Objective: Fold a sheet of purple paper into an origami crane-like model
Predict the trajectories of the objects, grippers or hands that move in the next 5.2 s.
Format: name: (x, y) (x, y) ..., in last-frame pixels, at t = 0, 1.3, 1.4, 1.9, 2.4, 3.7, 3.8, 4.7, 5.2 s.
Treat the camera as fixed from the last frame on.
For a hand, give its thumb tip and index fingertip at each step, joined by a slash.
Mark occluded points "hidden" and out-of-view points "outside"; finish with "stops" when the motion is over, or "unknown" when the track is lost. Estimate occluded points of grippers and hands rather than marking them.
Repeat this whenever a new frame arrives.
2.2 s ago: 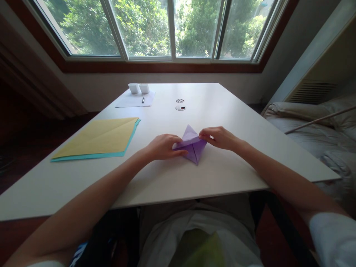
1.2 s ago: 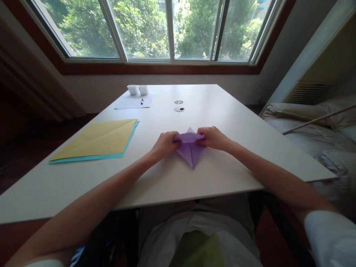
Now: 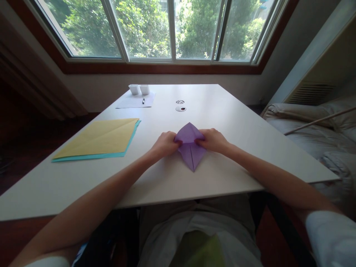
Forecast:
left hand: (181, 142)/(179, 147) (180, 134)/(186, 146) (182, 135)/(184, 148) (186, 138)/(180, 149) (185, 135)/(176, 147) (184, 140)/(182, 140) (184, 139)/(181, 139) (189, 149)/(190, 148) (188, 147)/(189, 147)
right hand: (198, 140)/(197, 139) (198, 142)/(199, 141) (198, 141)/(200, 140) (208, 132)/(206, 135) (207, 140)/(201, 139) (199, 139)/(199, 140) (199, 139)/(199, 140) (199, 141)/(198, 137) (197, 143)/(196, 143)

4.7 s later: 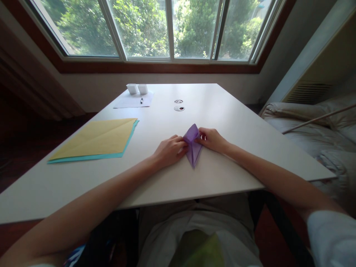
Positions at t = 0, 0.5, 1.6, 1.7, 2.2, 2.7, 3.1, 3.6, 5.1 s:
folded purple paper: (192, 145) (191, 142) (191, 137) (188, 134) (188, 133) (192, 139) (189, 142) (193, 145) (197, 151)
left hand: (187, 149)/(189, 148) (186, 146)/(187, 147) (182, 138)/(185, 137) (178, 134)/(179, 129) (175, 131)/(178, 130) (186, 137)/(180, 134) (184, 133)/(181, 135) (185, 133)/(183, 132) (191, 135)/(189, 133)
right hand: (197, 141)/(197, 137) (196, 143)/(194, 142) (201, 136)/(201, 133) (200, 134)/(200, 133) (199, 131)/(196, 128) (198, 134)/(197, 137) (194, 133)/(192, 130) (191, 127)/(196, 131) (190, 129)/(189, 129)

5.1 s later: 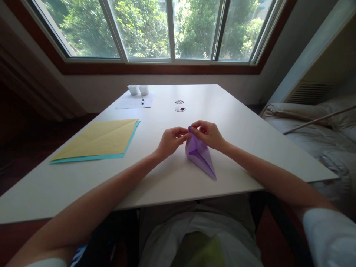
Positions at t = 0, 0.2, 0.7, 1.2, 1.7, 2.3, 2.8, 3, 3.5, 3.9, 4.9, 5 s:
folded purple paper: (198, 151) (197, 153) (197, 157) (199, 154) (193, 144) (197, 145) (198, 147) (199, 148) (194, 145) (191, 139) (194, 145) (194, 146)
left hand: (192, 136)/(190, 133) (191, 133)/(189, 133) (192, 138)/(190, 135) (195, 140)/(193, 135) (194, 155)/(185, 130) (192, 154)/(192, 139) unknown
right hand: (191, 129)/(190, 130) (191, 130)/(190, 131) (191, 131)/(190, 131) (195, 124)/(195, 126) (204, 119)/(204, 123) (205, 126)/(204, 125) (211, 132)/(209, 131) (211, 136)/(209, 134) (204, 139)/(200, 129) (197, 148)/(197, 144) (201, 142)/(202, 142) (200, 141)/(202, 142)

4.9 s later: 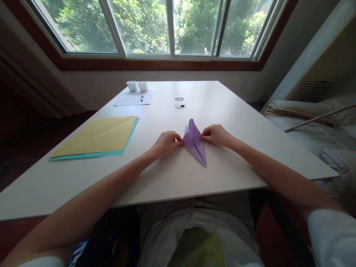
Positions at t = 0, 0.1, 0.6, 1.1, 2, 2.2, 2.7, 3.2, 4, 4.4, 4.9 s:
left hand: (184, 142)/(182, 143) (185, 142)/(182, 144) (184, 142)/(183, 143) (184, 142)/(182, 144) (183, 140)/(180, 142) (183, 139)/(180, 140) (189, 153)/(194, 154) (183, 148)/(188, 146) (185, 156)/(192, 156) (182, 141)/(176, 141) (182, 142)/(178, 146)
right hand: (201, 139)/(202, 139) (200, 139)/(202, 139) (200, 140)/(202, 139) (199, 141)/(202, 136) (201, 147)/(192, 152) (201, 148)/(193, 152) (200, 148)/(192, 149) (200, 148)/(191, 146) (200, 148)/(194, 147) (202, 144)/(196, 146) (194, 146)/(202, 149)

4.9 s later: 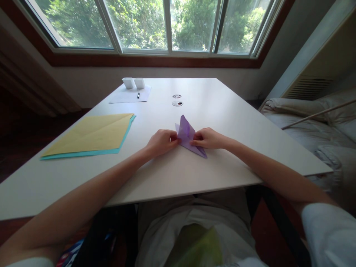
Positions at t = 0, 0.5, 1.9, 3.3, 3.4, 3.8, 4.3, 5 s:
left hand: (179, 140)/(174, 144) (178, 140)/(174, 144) (198, 172)/(200, 161) (197, 172)/(200, 160) (196, 172)/(200, 161) (196, 173)/(200, 161) (196, 175)/(201, 161) (188, 152)/(191, 148)
right hand: (191, 143)/(198, 146) (190, 146)/(197, 148) (191, 147)/(194, 147) (191, 146)/(194, 147) (191, 146)/(194, 146) (197, 145)/(195, 145) (199, 148)/(194, 144) (199, 142)/(194, 141)

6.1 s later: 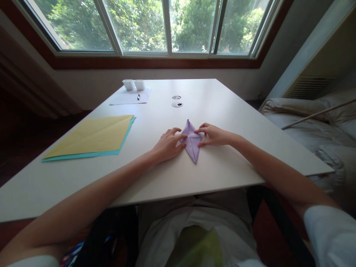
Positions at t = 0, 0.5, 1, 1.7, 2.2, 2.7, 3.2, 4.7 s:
folded purple paper: (191, 141) (186, 147) (190, 145) (186, 139) (189, 140) (187, 136) (188, 136) (193, 141)
left hand: (185, 144)/(188, 137) (181, 152)/(189, 142) (180, 151)/(190, 150) (178, 145)/(182, 144) (183, 147)/(185, 147) (183, 149)/(188, 150) (181, 150)/(188, 150) (185, 160)/(190, 155)
right hand: (198, 147)/(194, 134) (198, 139)/(197, 135) (205, 141)/(200, 140) (200, 141)/(197, 141) (199, 139)/(200, 138) (193, 142)/(190, 145) (192, 146)/(192, 149) (209, 134)/(207, 134)

